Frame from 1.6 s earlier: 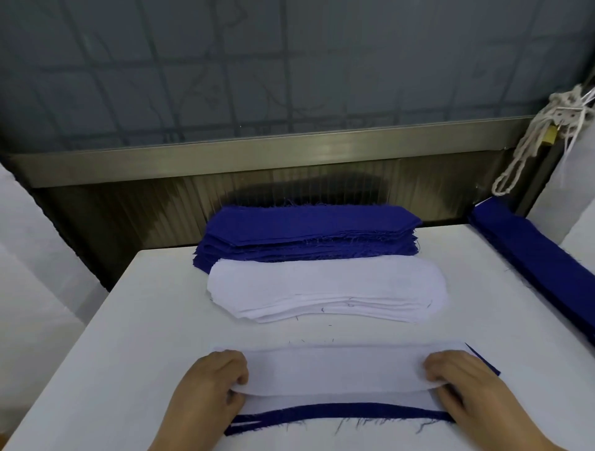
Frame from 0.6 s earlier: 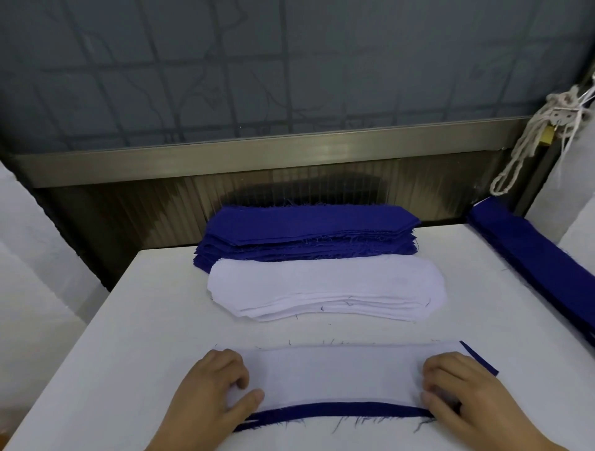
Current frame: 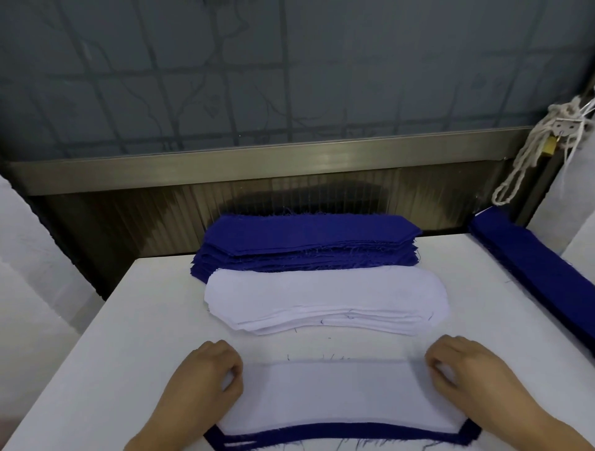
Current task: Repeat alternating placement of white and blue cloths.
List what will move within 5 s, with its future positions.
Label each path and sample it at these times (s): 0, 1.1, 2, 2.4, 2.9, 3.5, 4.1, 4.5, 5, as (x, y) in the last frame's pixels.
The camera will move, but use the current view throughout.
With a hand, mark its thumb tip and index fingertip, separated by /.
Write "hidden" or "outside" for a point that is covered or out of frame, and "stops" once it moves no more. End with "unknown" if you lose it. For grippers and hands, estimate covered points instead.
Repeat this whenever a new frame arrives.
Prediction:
blue cloth piece: (312, 232) (319, 230) (343, 414) (342, 337) (337, 387) (339, 394) (339, 404) (340, 412) (340, 412)
left hand: (235, 382)/(236, 385) (275, 249)/(278, 247) (252, 384)/(254, 388) (237, 321)/(244, 323) (232, 446)/(246, 416) outside/(244, 430) (261, 441)/(266, 427) (239, 400)/(252, 401) (276, 338)/(282, 321)
right hand: (447, 386)/(440, 377) (378, 248)/(376, 246) (424, 389)/(422, 393) (442, 318)/(435, 319) (459, 433)/(437, 407) (465, 438)/(451, 414) (426, 405)/(433, 414) (424, 408)/(415, 398) (402, 336)/(394, 322)

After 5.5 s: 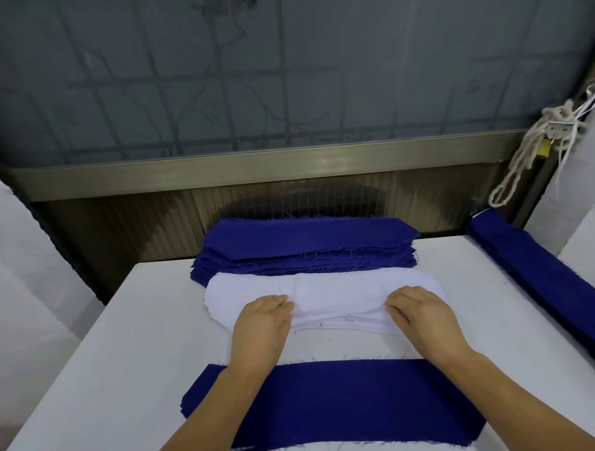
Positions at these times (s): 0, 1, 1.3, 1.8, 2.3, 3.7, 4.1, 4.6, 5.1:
white cloth piece: (327, 293) (338, 361) (333, 378) (337, 360) (339, 386) (331, 368) stops
left hand: (284, 328)/(290, 316) (248, 339)/(259, 332) (235, 352)/(245, 360) (225, 386)/(238, 395) (224, 408)/(238, 412) (216, 413)/(248, 377) (245, 370)/(242, 379) (271, 326)/(276, 305) (268, 330)/(270, 324)
right hand: (397, 315)/(391, 311) (418, 344)/(412, 346) (427, 347)/(425, 355) (444, 378)/(434, 383) (455, 394)/(448, 400) (411, 378)/(413, 371) (416, 366)/(418, 362) (393, 312)/(386, 302) (392, 315)/(385, 312)

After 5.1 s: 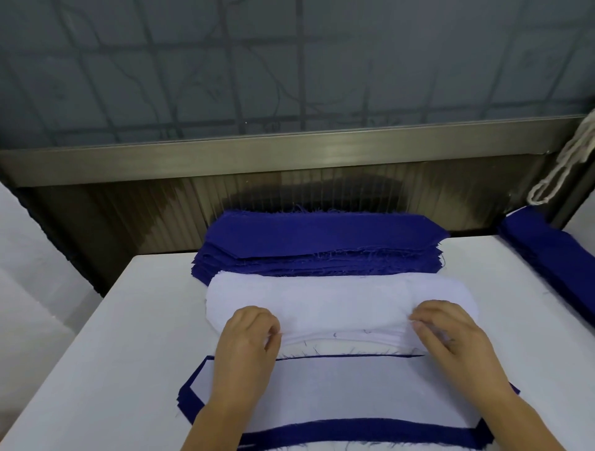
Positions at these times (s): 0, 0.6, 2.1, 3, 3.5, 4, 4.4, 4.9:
white cloth piece: (341, 303) (344, 302) (345, 391) (344, 387) (349, 387) stops
blue cloth piece: (325, 232) (325, 232) (325, 232) (325, 232) (325, 232) (325, 232) (332, 228) (340, 257)
left hand: (274, 340)/(277, 334) (271, 345)/(279, 330) (232, 424)/(260, 406) (270, 406)/(279, 393) (253, 368)/(263, 357) (288, 255)/(291, 237) (277, 249)/(287, 245) (271, 274)/(281, 265)
right hand: (417, 329)/(410, 325) (425, 328)/(416, 322) (462, 410)/(445, 403) (420, 401)/(409, 392) (431, 362)/(425, 357) (395, 241)/(384, 228) (394, 242)/(388, 239) (411, 268)/(402, 264)

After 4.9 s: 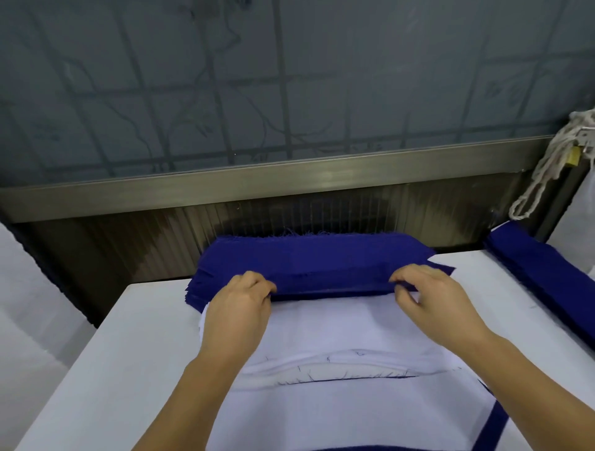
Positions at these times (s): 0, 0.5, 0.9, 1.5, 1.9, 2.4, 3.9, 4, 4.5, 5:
blue cloth piece: (330, 280) (339, 425) (334, 345) (339, 418) (342, 421) (342, 431) (340, 448) stops
left hand: (262, 301)/(272, 291) (244, 403)/(259, 407) (233, 367)/(248, 356) outside outside outside (268, 365)/(273, 343) (267, 364)/(275, 347) (271, 368)/(274, 351) (271, 356)/(274, 341)
right hand: (399, 289)/(389, 285) (419, 389)/(409, 401) (440, 352)/(429, 346) (455, 428)/(444, 427) (464, 446)/(451, 436) (443, 439)/(451, 447) (400, 349)/(390, 336) (400, 346)/(392, 336) (393, 345)/(385, 332) (399, 342)/(392, 337)

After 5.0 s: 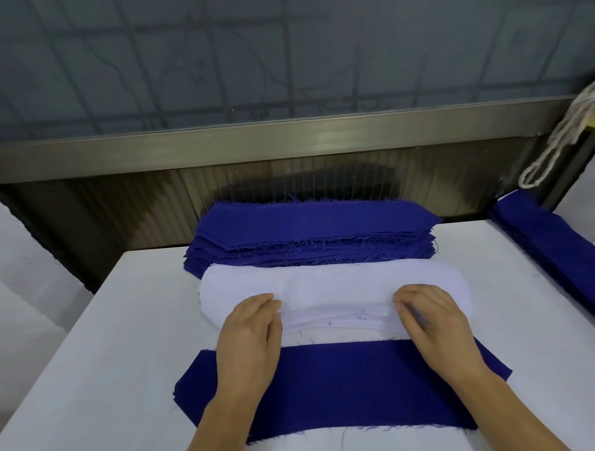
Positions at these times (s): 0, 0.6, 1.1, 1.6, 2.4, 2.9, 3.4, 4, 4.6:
white cloth piece: (335, 287) (349, 344) (342, 338) (343, 381) (342, 385) (342, 390) (345, 383) stops
left hand: (272, 320)/(276, 305) (247, 337)/(267, 335) (241, 334)/(252, 330) (230, 419)/(255, 408) (236, 434)/(265, 419) (260, 413)/(256, 417) (281, 323)/(277, 295) (268, 326)/(274, 312) (276, 322)/(277, 313)
right hand: (402, 306)/(395, 302) (437, 320)/(423, 324) (435, 317)/(425, 318) (438, 387)/(427, 379) (499, 392)/(464, 375) (430, 390)/(417, 387) (394, 329)/(383, 299) (402, 307)/(393, 302) (396, 307)/(392, 307)

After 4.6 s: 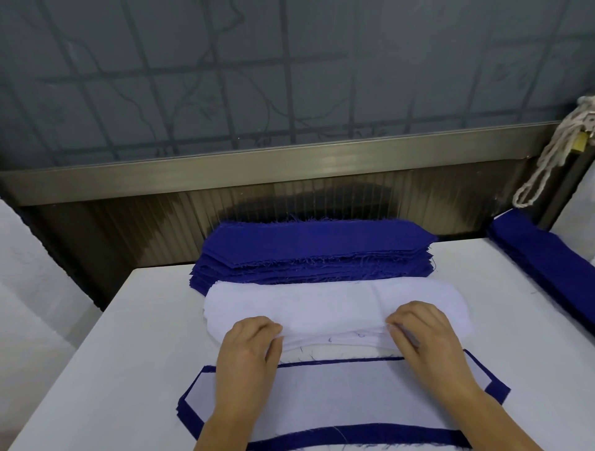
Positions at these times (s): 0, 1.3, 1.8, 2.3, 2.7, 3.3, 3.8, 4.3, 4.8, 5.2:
white cloth piece: (337, 305) (339, 416) (336, 344) (341, 391) stops
left hand: (277, 338)/(278, 329) (241, 403)/(256, 411) (217, 375)/(236, 368) (226, 446)/(249, 430) (230, 442)/(250, 431) (236, 430)/(251, 430) (223, 425)/(230, 423) (277, 311)/(284, 293) (273, 268)/(280, 252) (277, 256)/(279, 252)
right hand: (394, 324)/(390, 324) (441, 381)/(430, 395) (456, 352)/(434, 347) (451, 399)/(433, 399) (452, 412)/(439, 406) (440, 404)/(439, 413) (454, 407)/(446, 402) (392, 305)/(384, 291) (379, 251)/(369, 238) (379, 248)/(373, 244)

